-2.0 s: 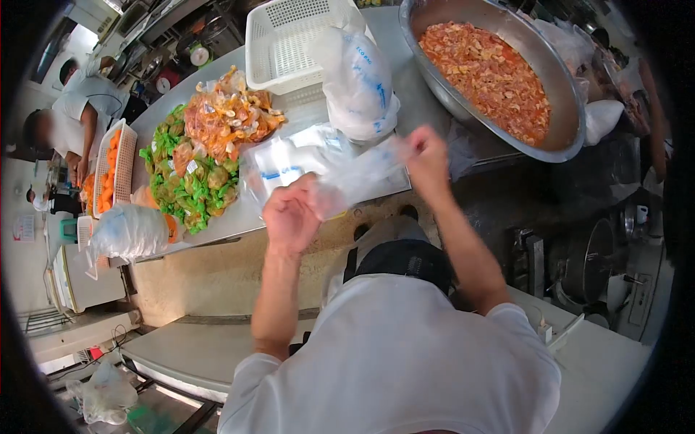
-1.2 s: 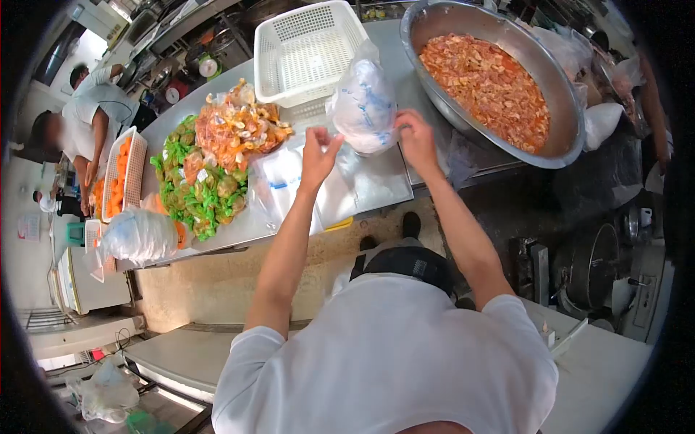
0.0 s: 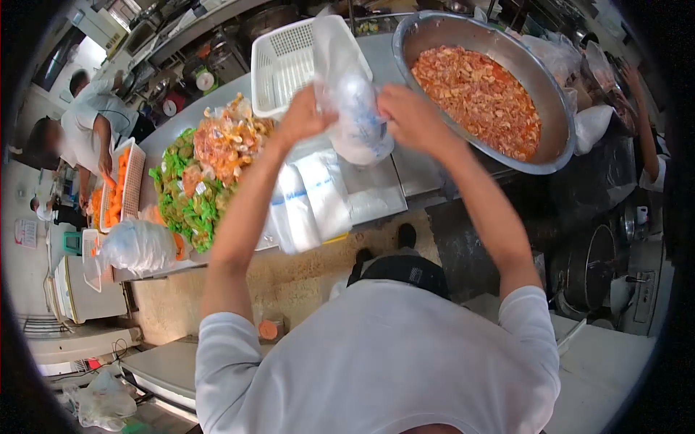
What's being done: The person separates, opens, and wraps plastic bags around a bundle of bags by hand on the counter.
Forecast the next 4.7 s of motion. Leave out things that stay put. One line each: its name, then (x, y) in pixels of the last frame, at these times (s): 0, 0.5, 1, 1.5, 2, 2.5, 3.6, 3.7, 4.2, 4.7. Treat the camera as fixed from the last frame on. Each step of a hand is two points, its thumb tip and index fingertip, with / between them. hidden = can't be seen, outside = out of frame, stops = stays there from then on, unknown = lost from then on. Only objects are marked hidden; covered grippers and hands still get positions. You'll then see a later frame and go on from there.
clear plastic bag with blue print: (345, 81) (353, 106) (353, 106) hidden hidden hidden hidden hidden hidden hidden
clear plastic bag with blue print: hidden (326, 197) (333, 209) (343, 55) (355, 109) (354, 106) hidden hidden hidden hidden
clear plastic bag with blue print: hidden hidden hidden hidden hidden (329, 208) (350, 107) (350, 104) (350, 104) hidden
clear plastic bag with blue print: hidden hidden hidden hidden hidden hidden hidden hidden (333, 208) (350, 119)
left hand: (333, 113)/(330, 107) (327, 172)/(314, 171) (330, 191)/(326, 192) (331, 83)/(321, 76) (341, 145)/(336, 138) (324, 192)/(320, 196) (334, 136)/(329, 131) (327, 157)/(320, 160) (333, 184)/(333, 189) (337, 136)/(349, 134)
right hand: (393, 118)/(390, 111) (404, 138)/(399, 128) (329, 205)/(342, 198) (393, 117)/(401, 103) (395, 146)/(389, 137) (333, 197)/(338, 194) (397, 143)/(387, 135) (399, 144)/(392, 133) (331, 201)/(342, 196) (379, 156)/(411, 161)

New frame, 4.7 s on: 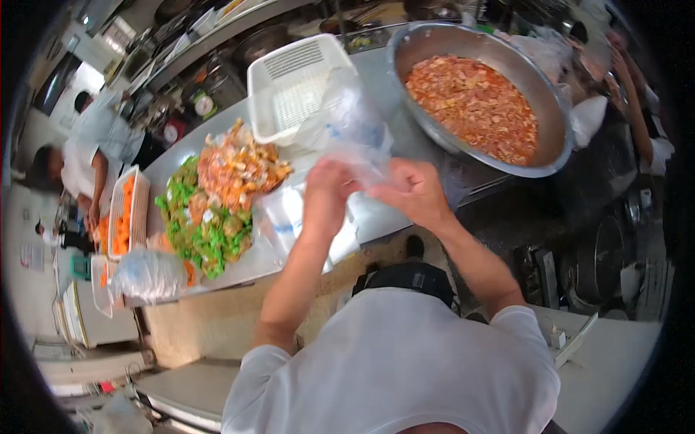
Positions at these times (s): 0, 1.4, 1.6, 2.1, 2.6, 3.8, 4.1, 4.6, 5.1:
bundle of nested plastic bags: (356, 122) (356, 122) (356, 122) (356, 122) (356, 122) (356, 122) (356, 134) (331, 157) (273, 101)
clear plastic bag with blue print: (350, 146) (342, 110) (362, 123) (362, 119) (362, 119) hidden hidden hidden hidden
clear plastic bag with blue print: hidden hidden hidden (330, 223) (338, 194) (357, 120) (357, 119) hidden hidden
left hand: (338, 162)/(350, 159) (339, 140)/(332, 137) (342, 154)/(336, 148) (318, 212)/(316, 214) (305, 186)/(316, 192) (361, 164)/(337, 149) (358, 133)/(331, 88) (357, 113)/(352, 96) (204, 77)/(200, 77)
right hand: (380, 180)/(412, 183) (394, 120)/(387, 115) (397, 152)/(392, 150) (374, 211)/(370, 205) (369, 181)/(386, 185) (393, 151)/(386, 133) (385, 161)/(386, 142) (357, 181)/(358, 161) (385, 167)/(394, 142)

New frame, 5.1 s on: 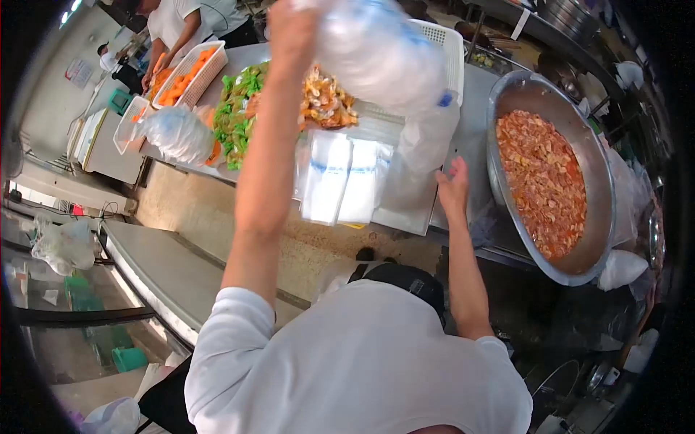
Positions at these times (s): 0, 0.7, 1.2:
bundle of nested plastic bags: (378, 52) (252, 165) (156, 127)
left hand: outside (227, 173)/(212, 141) (133, 150)/(145, 136)
right hand: (436, 172)/(457, 158) (307, 133)/(290, 137) (169, 104)/(161, 112)

